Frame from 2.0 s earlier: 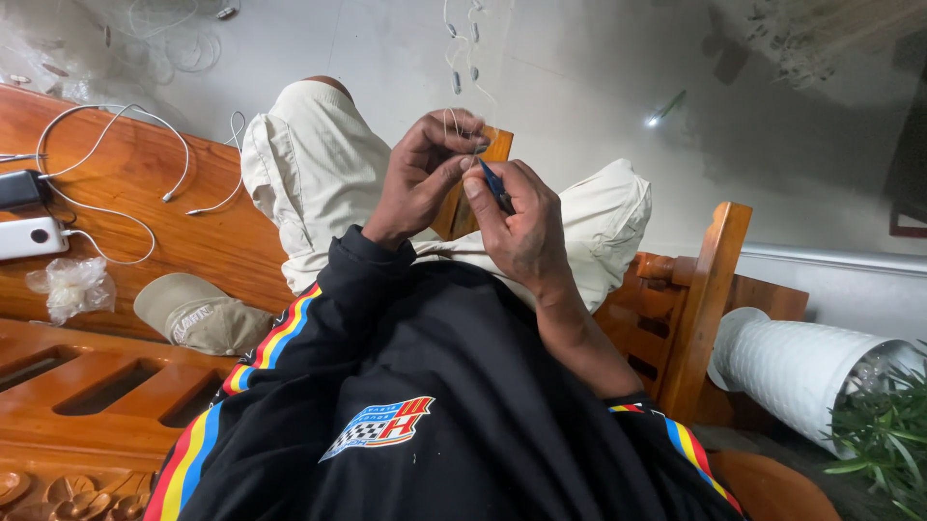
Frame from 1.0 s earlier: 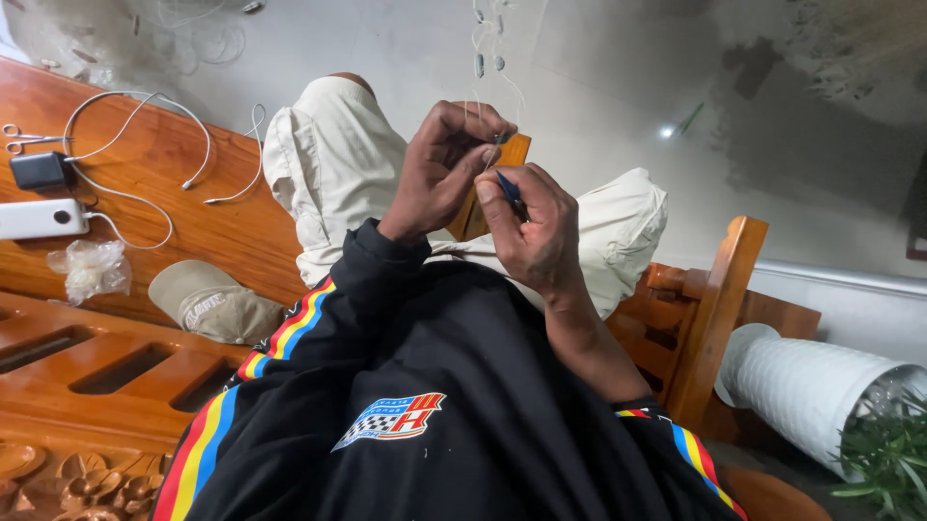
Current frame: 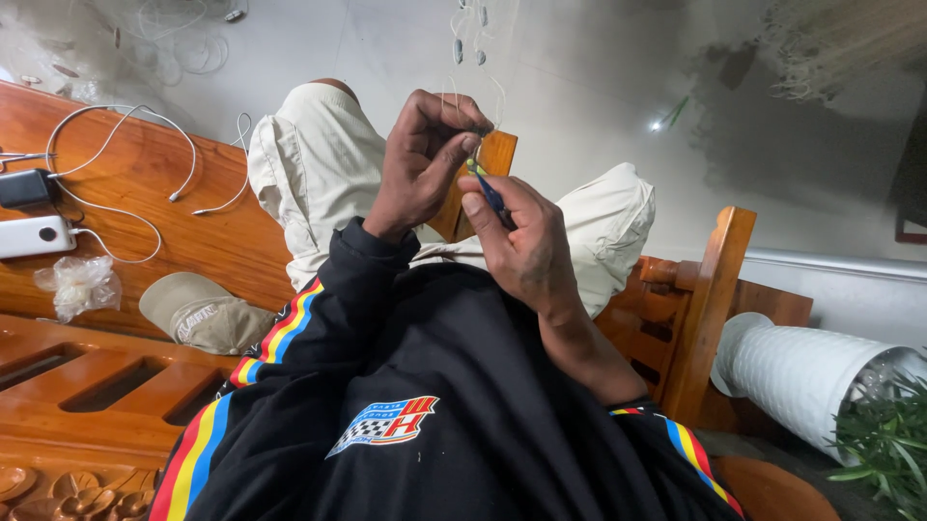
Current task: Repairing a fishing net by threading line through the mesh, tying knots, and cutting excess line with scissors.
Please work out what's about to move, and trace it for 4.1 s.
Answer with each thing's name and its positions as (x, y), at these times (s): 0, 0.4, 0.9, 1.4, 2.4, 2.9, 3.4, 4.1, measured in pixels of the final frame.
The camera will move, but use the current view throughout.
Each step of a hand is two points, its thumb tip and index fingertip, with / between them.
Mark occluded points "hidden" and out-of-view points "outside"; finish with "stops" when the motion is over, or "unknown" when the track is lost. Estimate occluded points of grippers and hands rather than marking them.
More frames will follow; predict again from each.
blue netting needle: (491, 195) (460, 240) (445, 270) (451, 296) (641, 92) (513, 61) (499, 61) (401, 171)
fishing net line with small lead weights: (469, 61) (470, 58) (469, 59) (463, 60) (448, 43) (442, 34) (446, 33) (458, 37)
left hand: (471, 136)/(461, 131) (469, 130)/(460, 124) (470, 133)/(460, 128) (468, 135)/(458, 127) (454, 112)/(437, 100) (448, 103)/(431, 86) (452, 105)/(433, 92) (465, 121)/(445, 99)
right hand: (470, 198)/(466, 183) (442, 242)/(432, 226) (439, 269)/(418, 259) (442, 291)/(421, 283) (625, 64)/(604, 54) (523, 51)/(511, 38) (489, 54)/(486, 48) (395, 190)/(371, 200)

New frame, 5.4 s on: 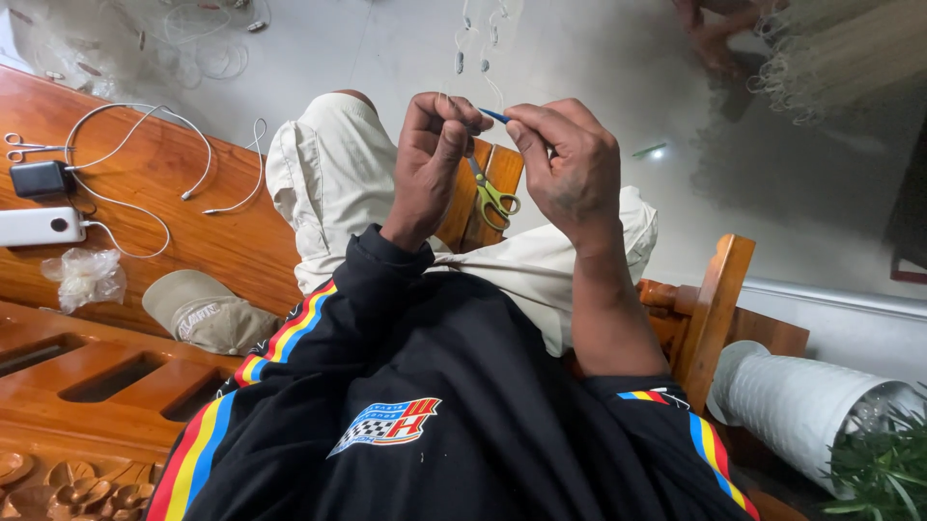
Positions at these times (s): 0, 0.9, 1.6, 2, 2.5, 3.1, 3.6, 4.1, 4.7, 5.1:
blue netting needle: (505, 120) (529, 167) (462, 231) (454, 237) (466, 246) (491, 224) (491, 131) (492, 119) (509, 100) (582, 98)
fishing net line with small lead weights: (472, 67) (466, 79) (470, 94) (468, 97) (468, 97) (468, 93) (450, 74) (463, 64) (473, 59) (467, 75)
left hand: (454, 124)/(456, 120) (467, 140)/(453, 135) (469, 157)/(451, 150) (466, 160)/(448, 152) (467, 158)/(446, 156) (468, 154)/(453, 150) (436, 110)/(429, 125) (448, 105)/(444, 123) (469, 98)/(456, 120) (453, 105)/(450, 122)
right hand: (515, 123)/(508, 111) (506, 171)/(513, 153) (454, 230)/(438, 217) (447, 235)/(434, 223) (452, 243)/(434, 230) (466, 240)/(455, 202) (502, 133)/(503, 133) (501, 114)/(501, 125) (477, 106)/(474, 87) (560, 111)/(566, 88)

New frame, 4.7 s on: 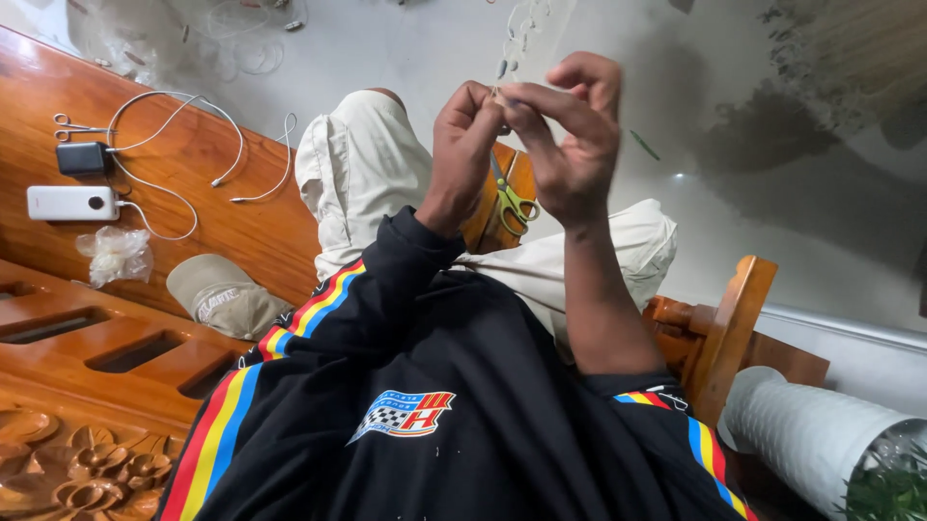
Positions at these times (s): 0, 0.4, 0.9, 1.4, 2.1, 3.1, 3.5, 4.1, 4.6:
blue netting needle: (542, 104) (614, 106) (605, 100) (599, 140) (561, 221) (596, 164) (587, 148) (541, 158) (553, 142)
fishing net line with small lead weights: (508, 64) (501, 78) (500, 85) (499, 86) (497, 86) (534, 94) (519, 84) (524, 83) (539, 82)
left hand: (501, 101)/(487, 122) (484, 108)/(481, 124) (483, 113)/(477, 132) (499, 144)/(475, 142) (504, 141)/(485, 133) (506, 137)/(506, 127) (504, 136)/(502, 129) (510, 144)/(508, 136) (526, 137)/(531, 132)
right hand: (509, 108)/(509, 90) (592, 117)/(598, 96) (575, 106)/(557, 120) (569, 146)/(545, 149) (525, 211)/(515, 204) (563, 150)/(552, 144) (581, 153)/(550, 151) (549, 157)/(548, 161) (565, 150)/(570, 143)

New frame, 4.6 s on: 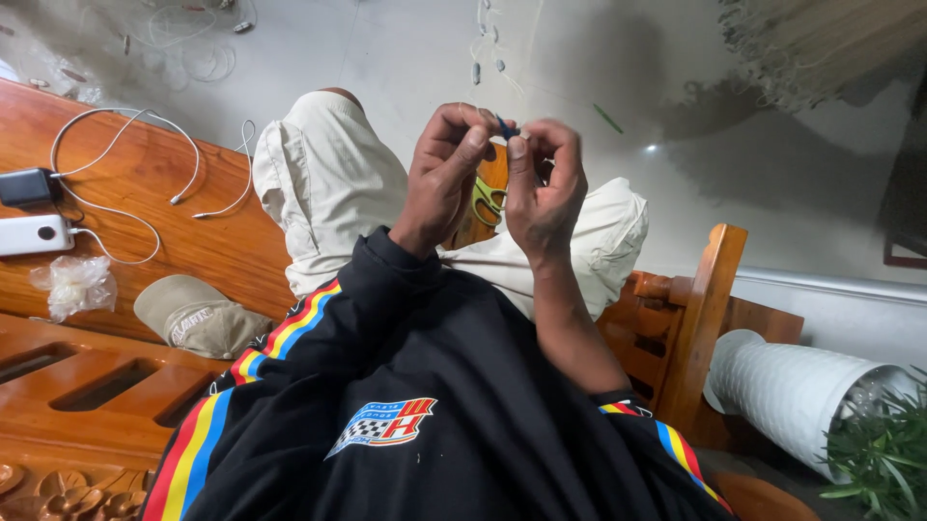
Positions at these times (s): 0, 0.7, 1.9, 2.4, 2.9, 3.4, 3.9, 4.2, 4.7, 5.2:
blue netting needle: (508, 132) (546, 112) (614, 318) (488, 142) (496, 144) (519, 118) (531, 152) (538, 147) (562, 122) (574, 116)
fishing net line with small lead weights: (487, 71) (500, 68) (459, 69) (457, 82) (457, 87) (480, 85) (461, 78) (466, 79) (468, 90) (467, 100)
left hand: (480, 129)/(485, 123) (510, 132)/(510, 132) (485, 129)/(449, 117) (463, 118)/(445, 134) (464, 123)/(445, 138) (484, 144)/(470, 136) (471, 136)/(456, 127) (472, 135)/(457, 129) (479, 145)/(463, 137) (475, 156)/(460, 147)
right hand: (522, 139)/(526, 130) (555, 113)/(560, 106) (584, 308)/(594, 284) (497, 141)/(491, 132) (498, 140)/(494, 136) (515, 127)/(513, 112) (505, 160)/(516, 141) (512, 152)/(500, 146) (535, 132)/(516, 123) (544, 126)/(524, 116)

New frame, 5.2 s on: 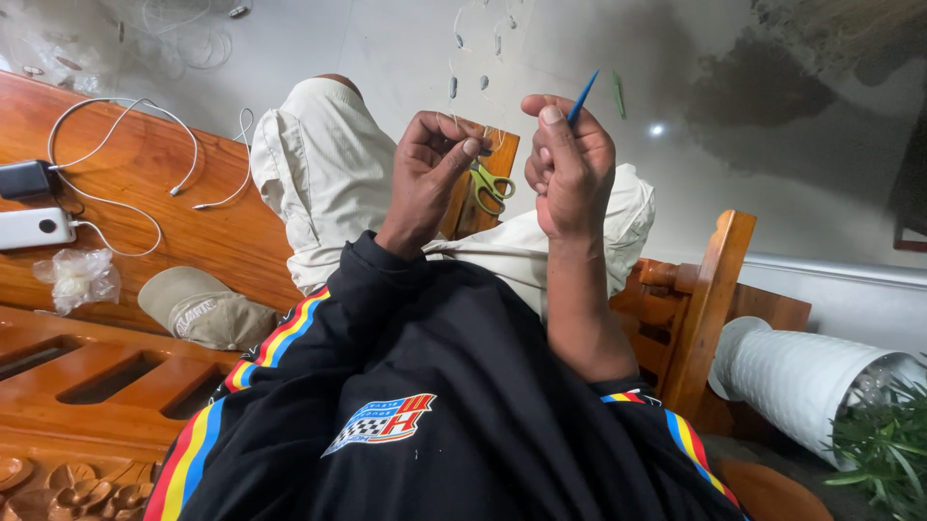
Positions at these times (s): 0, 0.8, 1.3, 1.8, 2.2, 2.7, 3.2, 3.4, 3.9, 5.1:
blue netting needle: (579, 101) (483, 217) (515, 203) (484, 151) (664, 118) (505, 141) (494, 139) (502, 141) (499, 120) (501, 110)
fishing net line with small lead weights: (468, 85) (456, 76) (454, 71) (455, 74) (433, 70) (447, 82) (449, 78) (451, 72) (468, 53) (488, 46)
left hand: (476, 145)/(460, 135) (457, 142)/(439, 135) (464, 145)/(444, 134) (454, 117)/(438, 133) (428, 115)/(417, 126) (439, 127)/(425, 135) (446, 119)/(439, 140) (452, 109)/(442, 135) (469, 82)/(449, 110) (482, 91)/(470, 99)
right hand: (548, 112)/(528, 102) (459, 216)/(448, 214) (489, 192)/(468, 181) (498, 156)/(492, 148) (706, 132)/(700, 121) (516, 145)/(504, 137) (492, 137)/(493, 132) (492, 131)/(487, 129) (513, 141)/(512, 105) (516, 142)/(519, 91)

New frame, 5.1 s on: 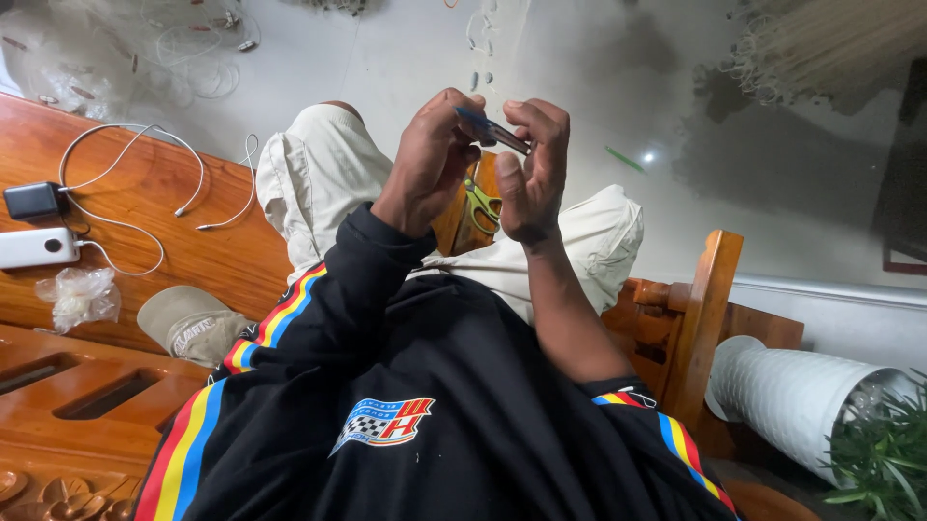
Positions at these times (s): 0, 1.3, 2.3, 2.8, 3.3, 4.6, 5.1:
blue netting needle: (492, 130) (551, 109) (563, 137) (559, 149) hidden (549, 180) (511, 196)
fishing net line with small lead weights: (481, 74) (471, 82) (451, 89) (475, 95) (454, 90) (460, 85) (450, 97)
left hand: (475, 113)/(465, 121) (472, 127)/(458, 123) (460, 136)/(447, 135) (462, 136)/(465, 122) (458, 140)/(450, 132) (453, 118)/(460, 135) (438, 133)/(442, 147)
right hand: (506, 158)/(509, 112) (522, 121)/(533, 95) (533, 136)/(516, 148) (527, 146)/(512, 152) (498, 188)/(486, 181) (550, 189)/(549, 174) (492, 202)/(484, 195)

